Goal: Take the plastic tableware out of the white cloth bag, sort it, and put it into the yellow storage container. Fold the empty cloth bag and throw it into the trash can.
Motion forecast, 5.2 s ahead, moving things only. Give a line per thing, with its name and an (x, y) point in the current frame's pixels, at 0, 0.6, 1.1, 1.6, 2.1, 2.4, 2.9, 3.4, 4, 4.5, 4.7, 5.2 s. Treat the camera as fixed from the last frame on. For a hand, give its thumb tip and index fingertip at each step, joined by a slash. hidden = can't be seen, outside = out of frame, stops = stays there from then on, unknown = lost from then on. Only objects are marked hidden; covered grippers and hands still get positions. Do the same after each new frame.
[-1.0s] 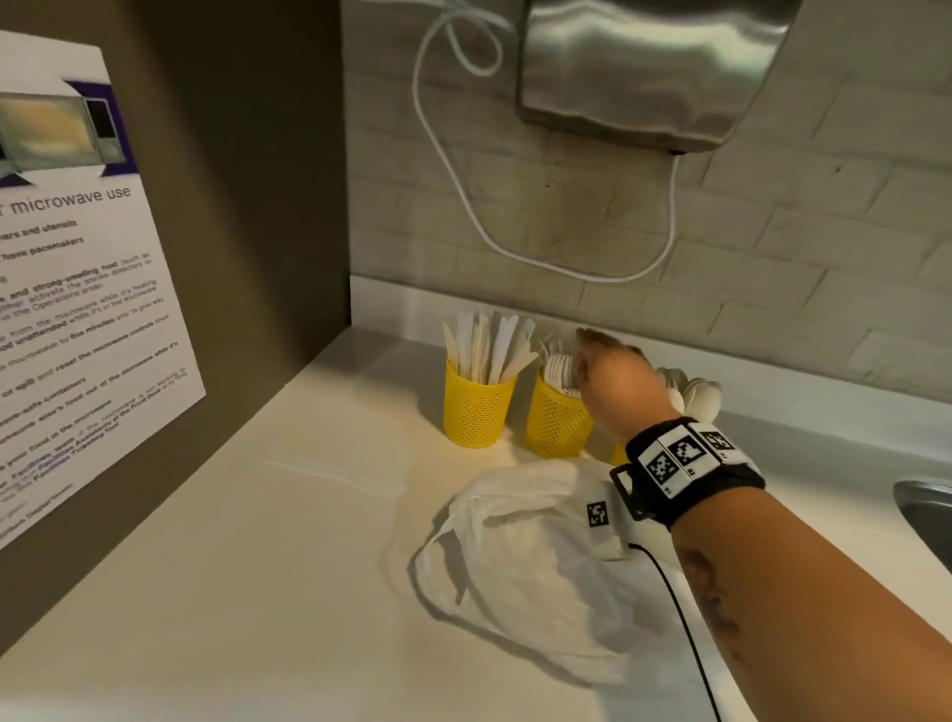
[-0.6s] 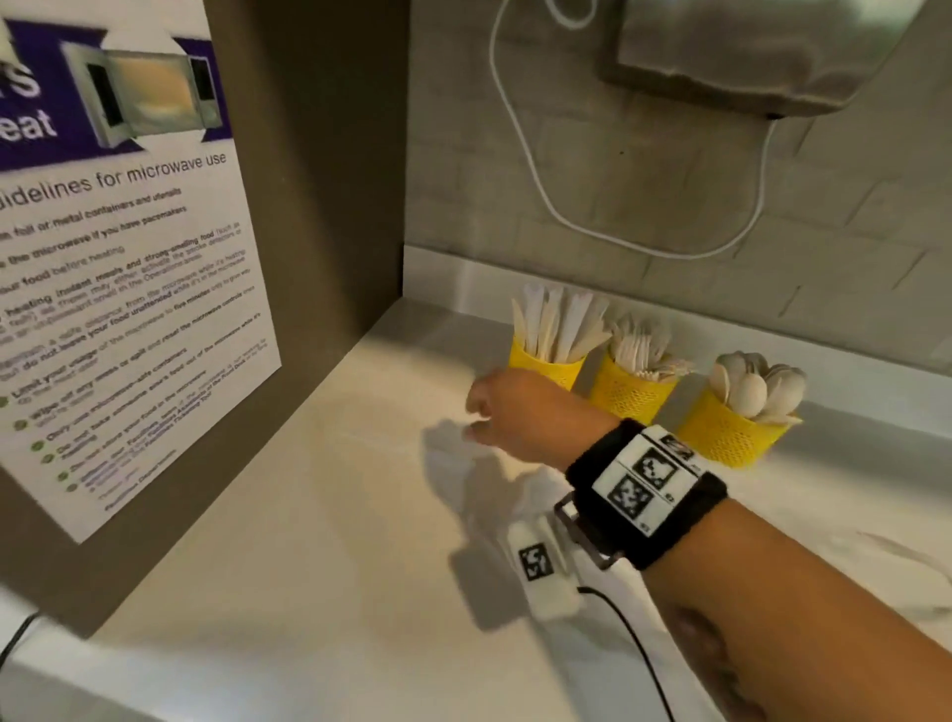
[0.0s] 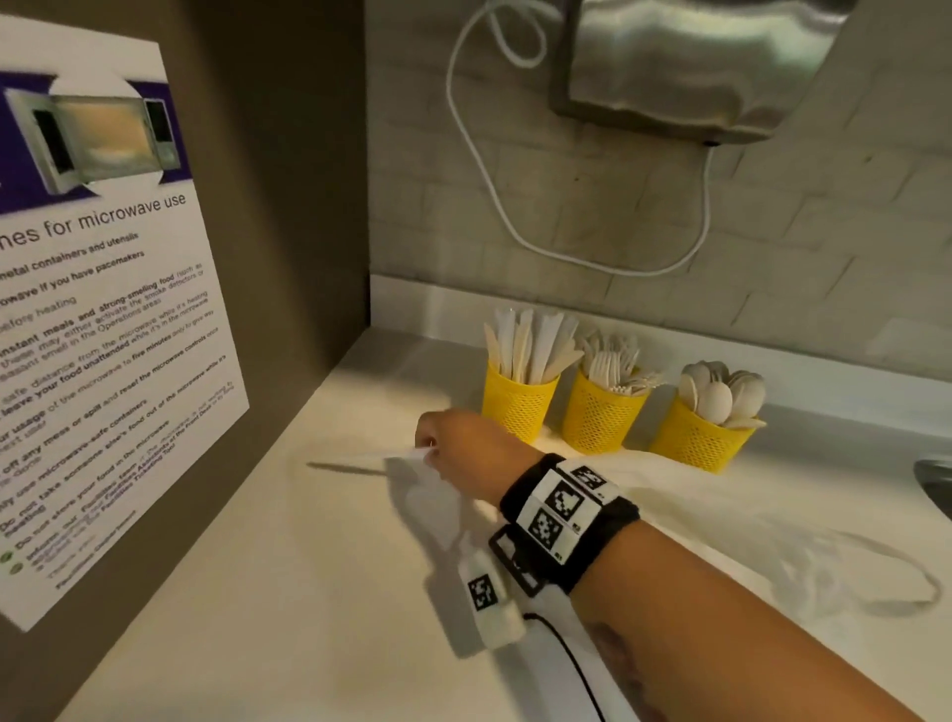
white cloth bag: (714, 536) (714, 536) (714, 536) (714, 536) (642, 540) (693, 539) (593, 496) (656, 558) (619, 566) (616, 529) (600, 503) (645, 574)

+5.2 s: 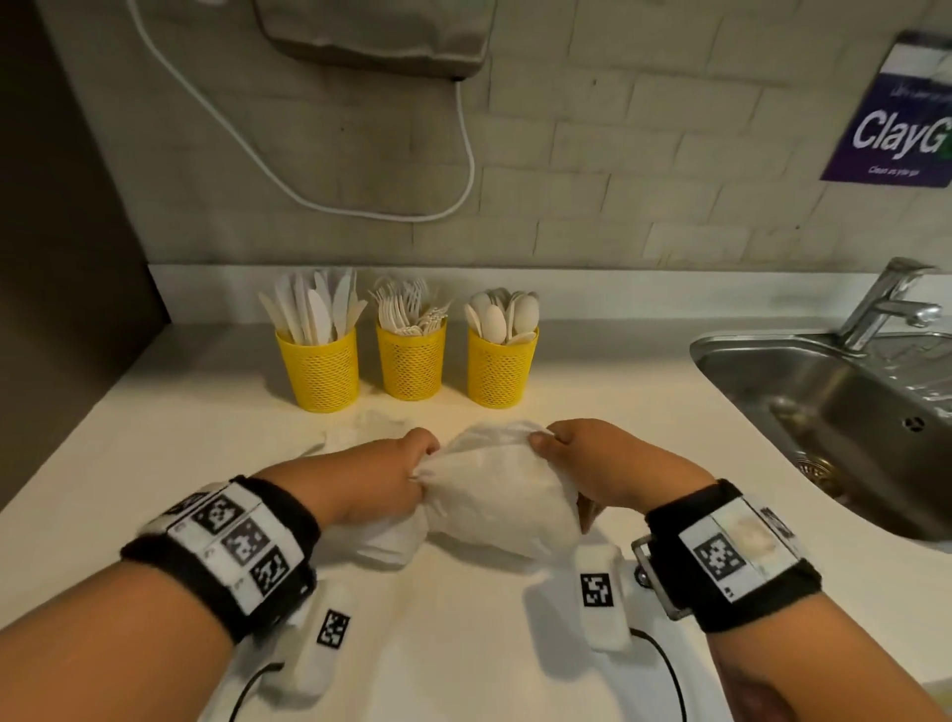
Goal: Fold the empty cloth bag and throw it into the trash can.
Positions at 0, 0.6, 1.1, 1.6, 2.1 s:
white cloth bag: (469, 491) (470, 493) (496, 470) (481, 360) (487, 275)
left hand: (428, 490)/(441, 456) (428, 509)/(432, 484) (487, 514)/(500, 396) (480, 327)/(472, 287) (499, 303)/(491, 272)
right hand: (533, 432)/(549, 469) (510, 539)/(508, 451) (535, 493)/(516, 452) (457, 394)/(453, 334) (508, 323)/(478, 260)

